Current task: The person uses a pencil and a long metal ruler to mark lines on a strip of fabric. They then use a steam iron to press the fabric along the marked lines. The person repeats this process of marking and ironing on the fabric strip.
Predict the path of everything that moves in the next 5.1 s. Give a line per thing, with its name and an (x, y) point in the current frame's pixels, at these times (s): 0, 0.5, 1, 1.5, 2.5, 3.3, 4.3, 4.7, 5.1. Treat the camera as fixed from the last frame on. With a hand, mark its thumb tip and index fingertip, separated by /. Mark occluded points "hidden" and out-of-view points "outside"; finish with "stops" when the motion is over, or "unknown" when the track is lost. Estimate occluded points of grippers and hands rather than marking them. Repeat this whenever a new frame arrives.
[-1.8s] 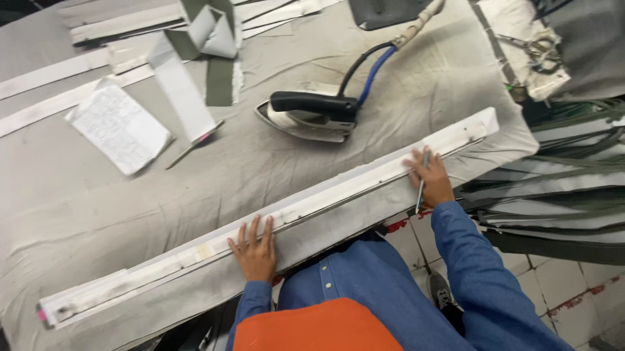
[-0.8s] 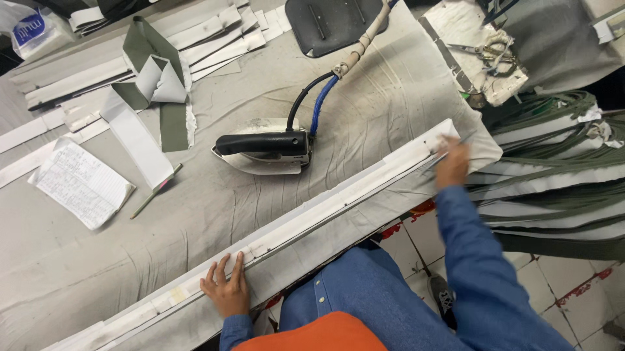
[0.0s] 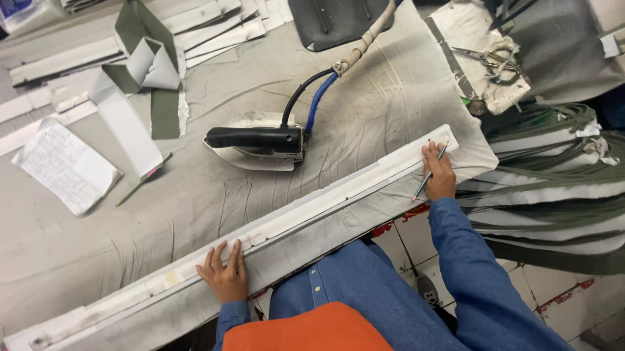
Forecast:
light blue pencil: (429, 174) (428, 173) (261, 244) (264, 240) outside outside (254, 277) (278, 275) (292, 268)
long white ruler template: (256, 235) (252, 238) (248, 241) (246, 239) (161, 298) (178, 286) (217, 258) (234, 251) (240, 249)
left hand: (240, 257)/(239, 248) (240, 257)/(199, 265) (108, 332)/(88, 341) outside (64, 342)/outside outside (188, 291)/(187, 280) (214, 275)/(214, 262) (214, 274)/(215, 262)
right hand: (427, 164)/(424, 152) (425, 164)/(423, 153) (261, 243)/(242, 238) (256, 243)/(247, 238) outside outside (227, 273)/(229, 272) (247, 269)/(247, 269) (265, 259)/(266, 258)

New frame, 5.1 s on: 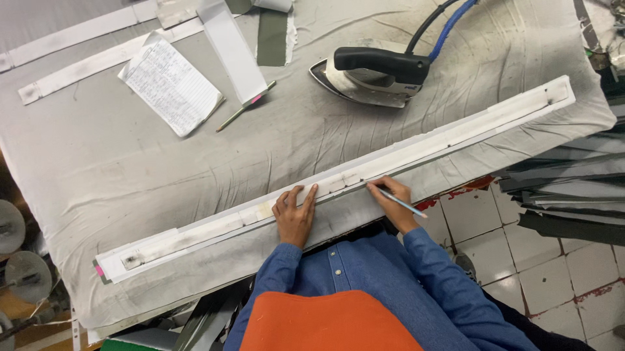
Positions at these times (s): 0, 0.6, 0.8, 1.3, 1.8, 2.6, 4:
light blue pencil: (399, 202) (494, 164) (488, 169) (597, 132) (588, 115) (608, 90) (605, 61)
long white ruler template: (342, 180) (336, 180) (331, 185) (334, 183) (373, 173) (384, 167) (388, 169)
white and olive fabric strip: (336, 175) (336, 175) (336, 175) (336, 175) (336, 175) (368, 168) (369, 171)
steam iron with black handle: (372, 75) (372, 75) (372, 75) (372, 75) (372, 75) (372, 75) (567, 75)
left hand: (313, 204)/(317, 191) (419, 168)/(428, 154) (422, 166)/(432, 152) (468, 156)/(477, 140) (537, 119)/(546, 106) (555, 109)/(558, 99) (556, 114)/(558, 109)
right hand: (370, 191)/(370, 191) (462, 154)/(462, 153) (460, 158)/(462, 158) (569, 116)/(571, 114) (558, 104)/(559, 101) (587, 78)/(580, 76) (574, 69)/(568, 51)

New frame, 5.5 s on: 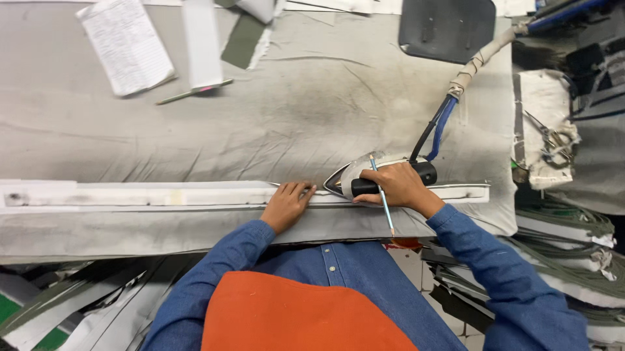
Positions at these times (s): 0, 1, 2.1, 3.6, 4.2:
light blue pencil: (382, 195) (203, 200) outside outside (303, 101)
white and olive fabric strip: (248, 188) (233, 195) (188, 198) (229, 196) (229, 196)
steam iron with black handle: (379, 180) (221, 180) (23, 184) outside (323, 128)
left hand: (309, 207)/(316, 195) (169, 209)/(172, 195) outside/(6, 197) outside (59, 199)/(66, 191)
right hand: (359, 205)/(365, 185) (178, 208)/(194, 188) outside outside (281, 85)/(290, 71)

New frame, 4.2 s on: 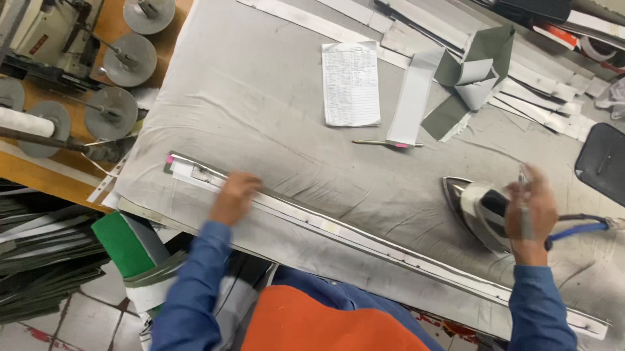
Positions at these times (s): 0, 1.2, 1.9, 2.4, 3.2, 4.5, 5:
light blue pencil: (525, 210) (317, 248) (451, 303) (552, 338) outside (377, 298) (433, 277)
long white ruler template: (391, 253) (378, 252) (371, 248) (372, 245) (408, 261) (347, 264) (416, 233)
white and olive fabric strip: (385, 245) (385, 245) (385, 245) (385, 245) (392, 254) (182, 279) (182, 279)
left hand: (249, 194)/(260, 191) (280, 226)/(288, 220) (403, 271)/(416, 268) (507, 310)/(527, 307) (410, 265)/(383, 246) (240, 314)/(247, 307) (249, 326)/(242, 331)
right hand: (510, 188)/(517, 176) (302, 243)/(300, 235) (444, 299)/(440, 290) (548, 339)/(541, 328) (506, 343)/(501, 334) (361, 287)/(355, 282) (422, 274)/(422, 255)

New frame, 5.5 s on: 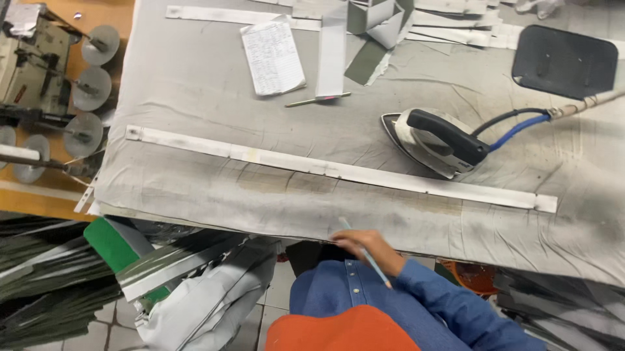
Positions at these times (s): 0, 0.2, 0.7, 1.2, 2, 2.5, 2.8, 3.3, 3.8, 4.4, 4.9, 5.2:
light blue pencil: (365, 253) (318, 290) (493, 268) (585, 256) (563, 242) (488, 216) (504, 216) (513, 249) (598, 245) (551, 252) (545, 253) (543, 250)
long white ruler template: (327, 169) (327, 169) (327, 169) (327, 169) (327, 169) (324, 172) (327, 167) (339, 201) (324, 205) (343, 206) (342, 204) (339, 203)
white and olive fabric strip: hidden (166, 304) (357, 223) (374, 212) (325, 203) (328, 202) (334, 204) (334, 204) (329, 209) (327, 216) stops
right hand: (337, 250)/(329, 241) (279, 326)/(247, 282) (512, 260)/(515, 247) (562, 241)/(574, 240) (564, 239)/(563, 226) (490, 207)/(488, 195) (499, 210)/(495, 200) (517, 245)/(509, 226) (587, 234)/(594, 236) (555, 244)/(552, 229) (549, 242)/(546, 230) (543, 240)/(541, 230)

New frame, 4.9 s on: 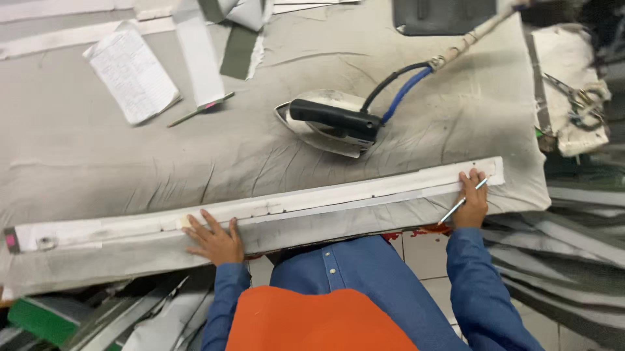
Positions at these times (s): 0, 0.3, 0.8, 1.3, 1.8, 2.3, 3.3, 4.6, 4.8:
light blue pencil: (464, 201) (463, 198) (258, 222) (260, 223) (192, 217) outside (91, 231) (285, 246) (291, 247)
long white ruler template: (270, 205) (265, 205) (271, 204) (262, 208) (286, 205) (261, 209) (262, 214) (285, 204) (288, 202)
left hand: (236, 222)/(203, 215) (232, 224)/(202, 218) (36, 255)/(8, 261) (22, 247)/(12, 252) (71, 246)/(39, 247) (81, 253)/(47, 251) (54, 263)/(51, 247) (146, 240)/(155, 230) (145, 240)/(156, 229)
right hand: (466, 189)/(462, 178) (462, 188)/(458, 179) (255, 216)/(239, 212) (257, 216)/(241, 211) (168, 211)/(164, 205) outside/(17, 247) (70, 245)/(70, 241) (260, 231)/(260, 231) (268, 232)/(269, 232)

